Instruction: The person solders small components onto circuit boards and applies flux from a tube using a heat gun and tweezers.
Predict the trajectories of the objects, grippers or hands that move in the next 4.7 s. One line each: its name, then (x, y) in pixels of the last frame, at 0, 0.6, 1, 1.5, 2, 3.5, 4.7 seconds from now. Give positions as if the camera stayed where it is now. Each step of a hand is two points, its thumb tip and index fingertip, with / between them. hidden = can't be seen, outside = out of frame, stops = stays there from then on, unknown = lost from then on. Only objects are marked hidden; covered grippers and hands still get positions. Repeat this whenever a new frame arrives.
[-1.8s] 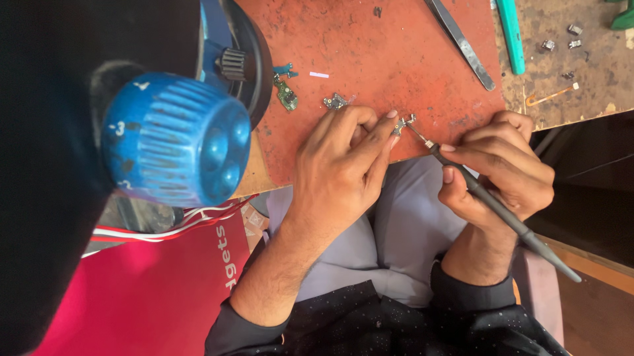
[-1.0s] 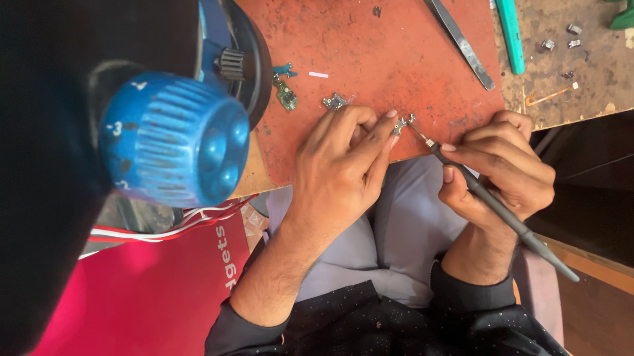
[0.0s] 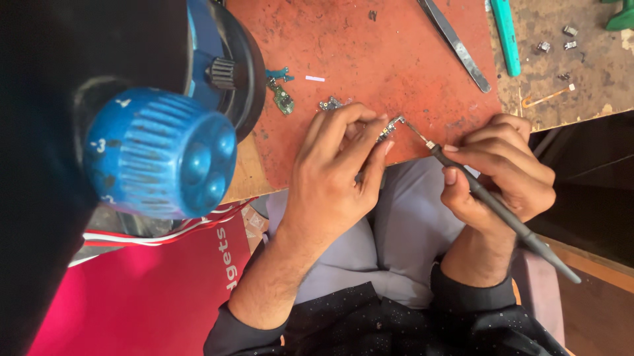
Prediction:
black soldering iron: (490, 201) (485, 199) (483, 199) (480, 197) (481, 199) outside (573, 207)
right hand: (439, 166)/(453, 146) (428, 170)/(442, 147) (425, 170)/(442, 150) (425, 169)/(439, 147) (428, 167)/(442, 147) outside (556, 157)/(564, 140)

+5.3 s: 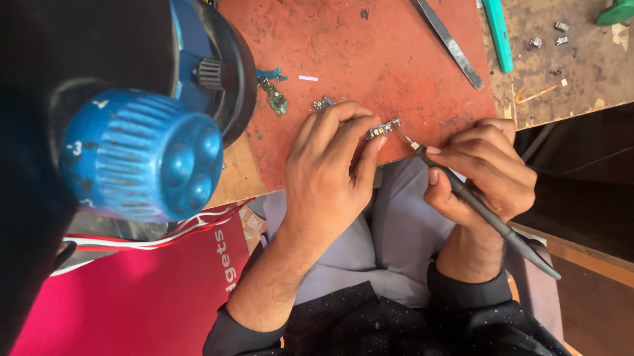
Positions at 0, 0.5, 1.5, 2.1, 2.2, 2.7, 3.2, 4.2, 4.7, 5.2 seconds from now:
black soldering iron: (474, 202) (471, 201) (474, 200) (474, 201) (473, 201) (470, 201) (472, 199) (480, 203) outside hidden
narrow dark circuit board: (382, 129) (379, 128) (381, 128) (381, 129) (381, 129) (381, 130) (382, 128) (386, 127) (401, 126) (417, 117)
left hand: (377, 138)/(371, 119) (376, 136)/(370, 120) (378, 138)/(372, 119) (378, 136)/(372, 120) (378, 137)/(372, 121) (379, 137)/(373, 120) (379, 136)/(374, 119) (380, 136)/(377, 117) (380, 118)/(376, 113) (395, 104)/(395, 94)
right hand: (424, 164)/(436, 148) (421, 163)/(433, 147) (423, 165)/(434, 149) (423, 162)/(435, 147) (423, 163)/(435, 148) (422, 160)/(434, 146) (426, 158)/(436, 145) (438, 161)/(449, 148) outside unknown

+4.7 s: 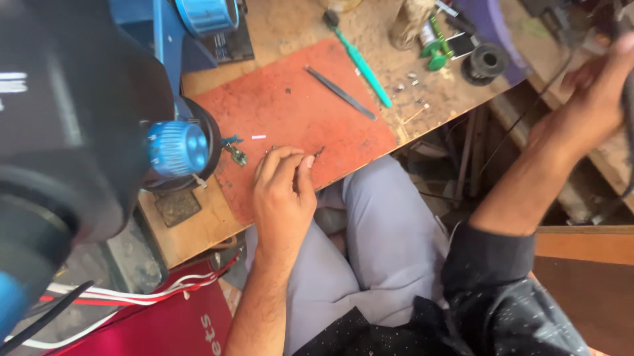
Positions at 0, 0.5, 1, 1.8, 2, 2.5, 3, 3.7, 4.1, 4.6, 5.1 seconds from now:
narrow dark circuit board: (315, 155) (323, 142) (318, 141) (321, 136) (320, 139) (316, 144) (315, 150) (327, 105) stops
small dark circuit board: (262, 151) (262, 151) (262, 151) (262, 151) (262, 151) (262, 151) (262, 151) hidden hidden (306, 135) (324, 90)
small green circuit board: (237, 155) (237, 155) (237, 155) (237, 155) (237, 155) (237, 155) (237, 155) (271, 151) (289, 149) (291, 142) (306, 158)
left hand: (307, 158)/(304, 155) (315, 147)/(313, 141) (324, 147)/(315, 140) (318, 150)/(317, 130) (316, 151)/(313, 131) (314, 158)/(305, 147) (238, 161)/(238, 155) (235, 163)/(236, 145) (239, 165)/(239, 157) (285, 157)/(279, 142) (289, 161)/(286, 148)

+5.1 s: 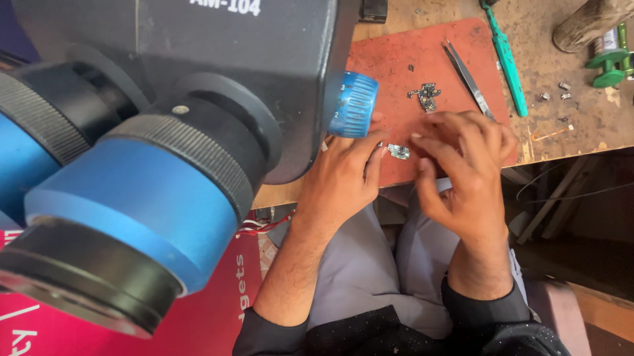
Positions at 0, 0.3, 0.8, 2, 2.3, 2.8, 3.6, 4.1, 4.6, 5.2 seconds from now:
small green circuit board: (398, 151) (405, 149) (426, 149) stops
dark grey heat gun: hidden hidden hidden hidden hidden hidden (205, 330) (412, 318) (465, 282) (378, 268)
left hand: (382, 150)/(383, 135) (387, 155)/(386, 146) (367, 152)/(379, 139) (16, 150)/(7, 138) (150, 293)/(139, 270) outside outside outside (460, 281)/(468, 233) (451, 238)/(429, 208)
right hand: (419, 163)/(416, 135) (413, 164)/(416, 139) (451, 153)/(455, 136) (515, 133)/(526, 124) (510, 133)/(519, 124) (504, 133)/(515, 117) (607, 299)/outside (418, 289)/(412, 279) (467, 301)/(513, 277) outside

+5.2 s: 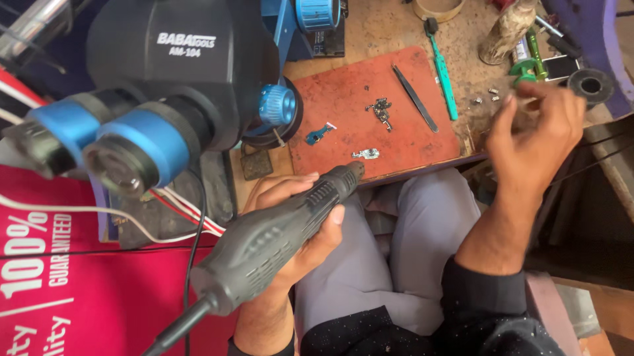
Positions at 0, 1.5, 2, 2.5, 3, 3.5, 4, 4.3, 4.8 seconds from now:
dark grey heat gun: (277, 232) (283, 217) (283, 222) (285, 223) (282, 223) (282, 223) (283, 222) (286, 221) (294, 217)
flux paste syringe with green plunger: (522, 57) (402, 158) (399, 160) (400, 159) (399, 159) (399, 159) (399, 161) (399, 161) (495, 107)
left hand: (340, 208)/(308, 182) (334, 187)/(300, 163) (334, 189)/(302, 170) (333, 189)/(307, 178) (331, 189)/(300, 170) (331, 189)/(297, 168) (332, 189)/(298, 168) (332, 189)/(301, 168) (338, 191)/(308, 167)
right hand: (515, 105)/(524, 96) (440, 165)/(434, 155) (439, 165)/(432, 157) (442, 162)/(434, 157) (442, 161)/(433, 156) (442, 161)/(434, 156) (442, 163)/(433, 156) (443, 165)/(434, 157) (518, 137)/(510, 127)

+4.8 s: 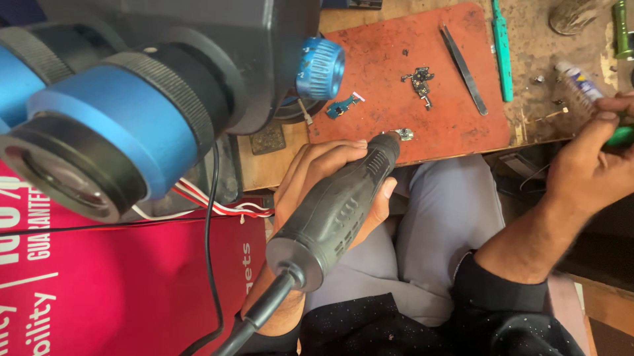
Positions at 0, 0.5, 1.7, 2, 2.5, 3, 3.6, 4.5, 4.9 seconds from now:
flux paste syringe with green plunger: (587, 89) (607, 52) (609, 34) stops
metal tweezers: (464, 71) (464, 71) (465, 78) (508, 90) (506, 123) (474, 150) (466, 149) stops
right hand: (601, 130)/(596, 115) (597, 107)/(633, 62) (487, 117)/(495, 115) (537, 111)/(541, 102) (478, 119)/(492, 109) (449, 155)/(457, 138) (443, 151)/(452, 135) stops

